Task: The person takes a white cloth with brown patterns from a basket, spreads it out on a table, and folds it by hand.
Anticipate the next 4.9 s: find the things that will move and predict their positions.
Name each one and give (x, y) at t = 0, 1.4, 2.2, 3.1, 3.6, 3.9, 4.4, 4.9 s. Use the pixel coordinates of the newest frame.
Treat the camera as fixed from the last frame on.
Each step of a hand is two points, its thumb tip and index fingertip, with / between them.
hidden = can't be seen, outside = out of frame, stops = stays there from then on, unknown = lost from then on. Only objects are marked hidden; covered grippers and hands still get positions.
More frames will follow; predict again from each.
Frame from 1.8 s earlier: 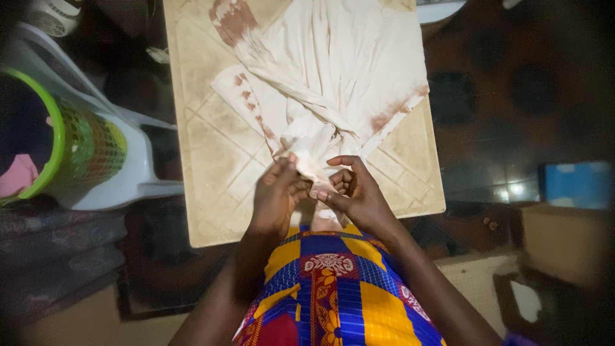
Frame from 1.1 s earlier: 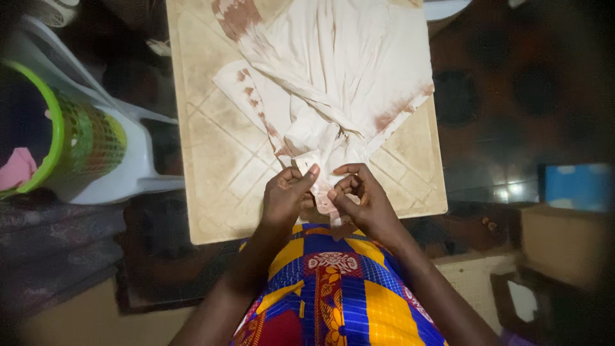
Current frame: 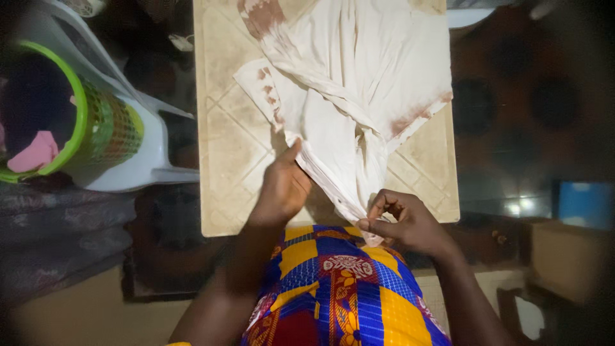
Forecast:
white shirt with brown patterns: (348, 96) (358, 94) (351, 94) (368, 96) (353, 93) (352, 84) (353, 94) (354, 102)
left hand: (297, 140)/(318, 135) (309, 154)/(306, 149) (231, 93)/(255, 85) (260, 134)/(273, 135) (267, 141)/(283, 136) (268, 142)/(282, 138) (297, 163)/(310, 159) (271, 148)/(294, 138)
right hand: (361, 226)/(374, 223) (336, 218)/(351, 224) (383, 208)/(386, 195) (357, 211)/(373, 165) (353, 220)/(364, 196) (385, 183)/(375, 184) (352, 141)/(336, 141) (364, 167)/(364, 169)

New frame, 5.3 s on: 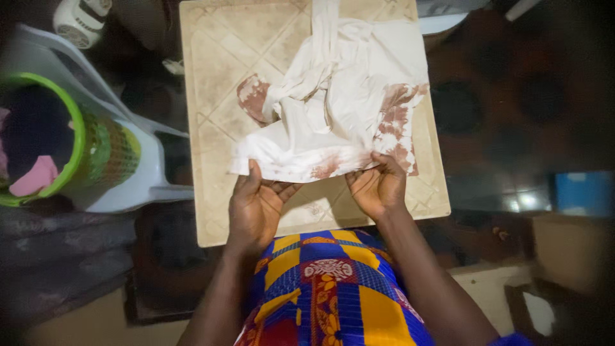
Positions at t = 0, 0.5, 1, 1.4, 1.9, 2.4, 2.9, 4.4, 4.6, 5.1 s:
white shirt with brown patterns: (334, 104) (337, 109) (344, 131) (333, 139) (328, 144) (329, 140) (334, 145) (356, 126) (342, 126) (340, 142)
left hand: (250, 161)/(273, 149) (225, 178)/(247, 157) (165, 203)/(181, 180) (183, 221)/(195, 215) (273, 205)/(267, 190) (288, 230)/(285, 208) (300, 190)/(295, 194) (326, 110)/(315, 89) (409, 176)/(410, 158) (273, 166)/(244, 145)
right hand: (376, 154)/(366, 144) (399, 150)/(388, 140) (461, 142)/(429, 131) (435, 187)/(424, 179) (372, 181)/(377, 175) (327, 166)/(331, 149) (365, 215)/(364, 200) (365, 189)/(367, 159) (389, 157)/(388, 145) (395, 189)/(410, 212)

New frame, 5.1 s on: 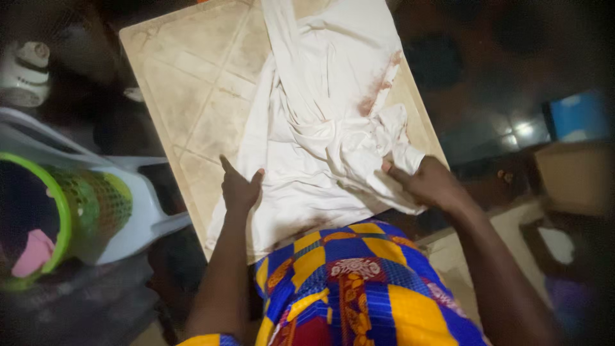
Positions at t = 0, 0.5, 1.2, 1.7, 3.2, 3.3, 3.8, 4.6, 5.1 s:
white shirt with brown patterns: (322, 135) (302, 126) (280, 149) (259, 153) (282, 136) (282, 136) (289, 131) (295, 129) (296, 129)
left hand: (261, 172)/(227, 159) (117, 161)/(94, 138) (51, 213)/(90, 168) (83, 214)/(107, 170) (228, 204)/(197, 185) (221, 209)/(197, 192) (258, 194)/(249, 173) (252, 186)/(251, 177) (297, 198)/(278, 172)
right hand: (387, 170)/(406, 189) (499, 114)/(484, 121) (477, 62)/(449, 71) (387, 127)/(376, 132) (353, 152)/(353, 150) (357, 151)/(357, 147) (315, 183)/(311, 170) (303, 214)/(300, 201) (305, 205)/(305, 195)

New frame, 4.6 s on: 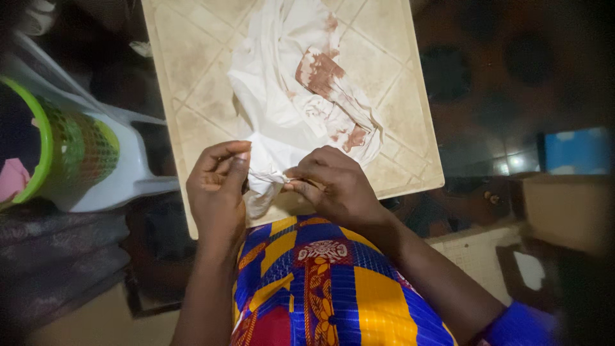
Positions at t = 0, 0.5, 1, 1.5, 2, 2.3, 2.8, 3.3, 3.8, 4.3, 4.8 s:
white shirt with brown patterns: (296, 101) (297, 102) (299, 102) (300, 101) (295, 103) (293, 104) (294, 104) (292, 100) (281, 105) (281, 103) (284, 97)
left hand: (245, 153)/(244, 145) (288, 172)/(272, 144) (273, 181)/(269, 143) (266, 164)/(257, 145) (240, 158)/(233, 145) (271, 169)/(247, 137) (256, 152)/(239, 136) (273, 172)/(255, 130) (277, 161)/(273, 141) (273, 163)/(280, 159) (260, 158)/(267, 156)
right hand: (291, 188)/(291, 175) (295, 180)/(296, 172) (297, 171)/(293, 172) (288, 183)/(283, 158) (297, 172)/(297, 166) (298, 174)/(294, 164) (294, 183)/(295, 182) (311, 161)/(312, 161) (312, 161)/(310, 165) (311, 156)/(303, 158) (322, 129)/(318, 133)

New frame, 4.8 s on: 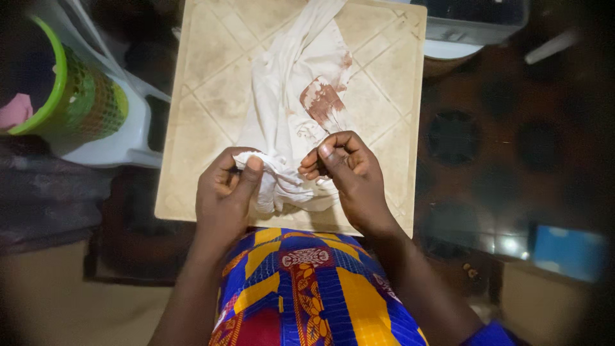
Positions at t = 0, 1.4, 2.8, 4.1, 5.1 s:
white shirt with brown patterns: (296, 111) (307, 103) (292, 107) (286, 114) (290, 117)
left hand: (258, 160)/(265, 160) (251, 153)/(261, 156) (228, 145)/(233, 147) (202, 115)/(215, 123) (201, 117)/(214, 122)
right hand: (323, 149)/(318, 152) (325, 140)/(316, 140) (275, 187)/(286, 174) (269, 179)/(269, 167) (298, 162)/(299, 161)

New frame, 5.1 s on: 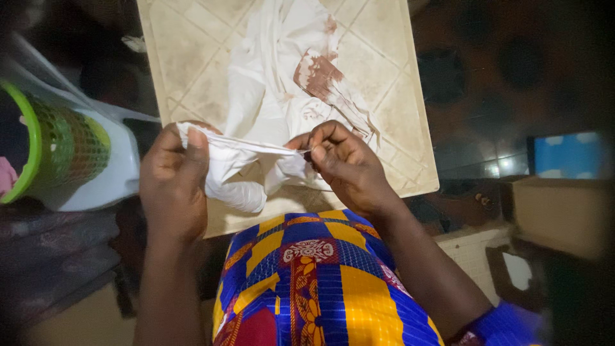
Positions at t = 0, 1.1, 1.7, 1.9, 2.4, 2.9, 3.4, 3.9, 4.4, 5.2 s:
white shirt with brown patterns: (290, 106) (294, 102) (294, 104) (294, 105) (297, 104) (295, 108) (298, 106) (302, 108) (296, 114) (299, 120)
left hand: (199, 131)/(213, 133) (261, 176)/(246, 140) (218, 132)/(218, 137) (204, 121)/(209, 136) (277, 162)/(269, 154) (278, 182)/(254, 173) (273, 176)/(269, 166) (254, 138)/(255, 133) (183, 120)/(191, 131) (261, 190)/(244, 182)
right hand: (311, 152)/(312, 150) (301, 165)/(295, 172) (302, 171)/(299, 167) (305, 171)/(302, 170) (304, 171)/(301, 168) (310, 169)/(301, 164) (307, 177)/(299, 165) (305, 176)/(302, 171) (309, 183)/(308, 180) (351, 159)/(351, 158)

